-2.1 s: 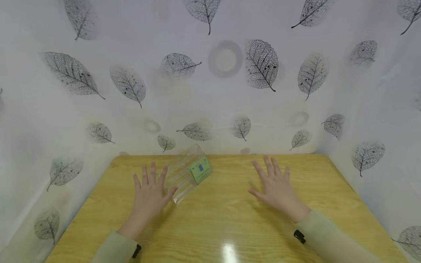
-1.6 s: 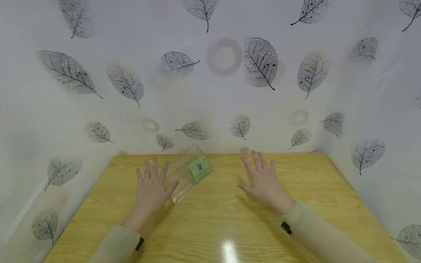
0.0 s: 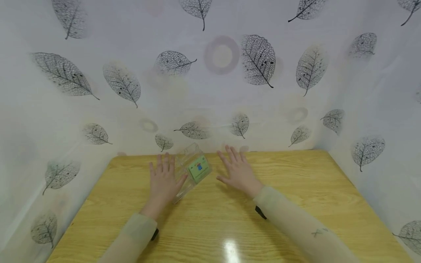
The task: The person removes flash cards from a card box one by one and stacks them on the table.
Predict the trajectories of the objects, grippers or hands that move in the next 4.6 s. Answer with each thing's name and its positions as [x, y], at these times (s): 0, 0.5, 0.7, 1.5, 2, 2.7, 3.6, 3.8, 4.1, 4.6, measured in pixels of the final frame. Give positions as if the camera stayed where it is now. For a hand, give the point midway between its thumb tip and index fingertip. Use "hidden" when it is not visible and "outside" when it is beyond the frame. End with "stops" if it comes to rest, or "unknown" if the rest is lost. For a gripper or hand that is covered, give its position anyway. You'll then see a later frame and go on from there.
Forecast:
clear plastic card box: [186, 173] [187, 174] [189, 174] [198, 179] [202, 179] [210, 182] [216, 183] [217, 183] stops
green Thanksgiving flash card: [200, 169] [201, 169] [203, 171] [214, 178] [218, 181] [225, 185] [229, 189] [231, 190] [232, 191] [233, 192]
left hand: [179, 165] [181, 166] [184, 167] [194, 171] [199, 174] [204, 176] unknown

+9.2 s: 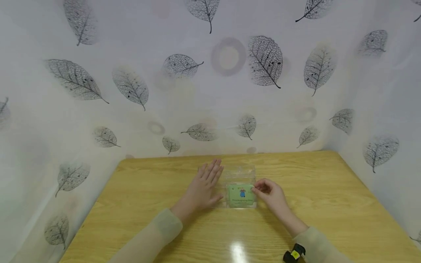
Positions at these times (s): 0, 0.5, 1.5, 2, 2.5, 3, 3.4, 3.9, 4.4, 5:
green Thanksgiving flash card: [242, 195] [243, 195] [244, 193] [245, 188] [248, 186] [252, 185] [256, 184] [264, 184] [269, 183] [275, 185]
right hand: [254, 188] [254, 188] [254, 184] [256, 181] [258, 178] [262, 175] [266, 173] [273, 172] [279, 172] [285, 174]

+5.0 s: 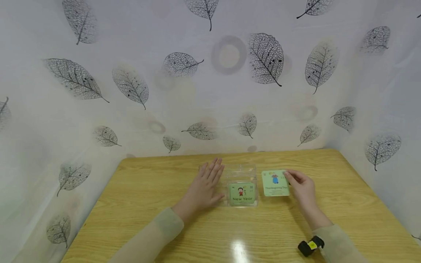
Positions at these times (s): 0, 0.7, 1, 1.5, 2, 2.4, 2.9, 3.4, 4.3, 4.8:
green Thanksgiving flash card: [276, 183] [278, 188] [278, 191] [278, 191] [279, 191] [281, 193] [280, 197] stops
right hand: [285, 172] [289, 176] [289, 178] [289, 179] [291, 180] [292, 182] [293, 182] [293, 180] [285, 177] [279, 177]

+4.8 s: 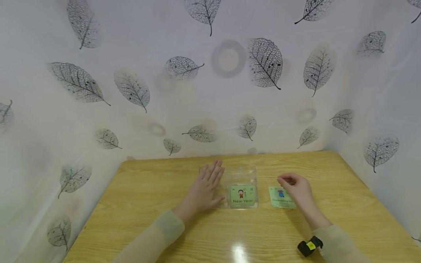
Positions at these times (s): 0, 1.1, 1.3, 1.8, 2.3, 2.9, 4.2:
right hand: [279, 178] [268, 179] [266, 180] [261, 181] [258, 183] [256, 185] [253, 188]

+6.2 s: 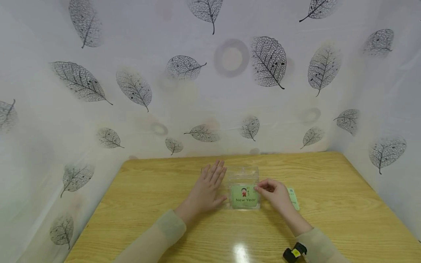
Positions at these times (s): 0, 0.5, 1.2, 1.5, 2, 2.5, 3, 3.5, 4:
green New Year flash card: [245, 195] [245, 194] [246, 191] [247, 190] [248, 190] [251, 189] [254, 188] [257, 189] [262, 190]
right hand: [256, 188] [256, 186] [257, 183] [258, 183] [259, 182] [261, 180] [265, 179] [267, 179] [270, 179]

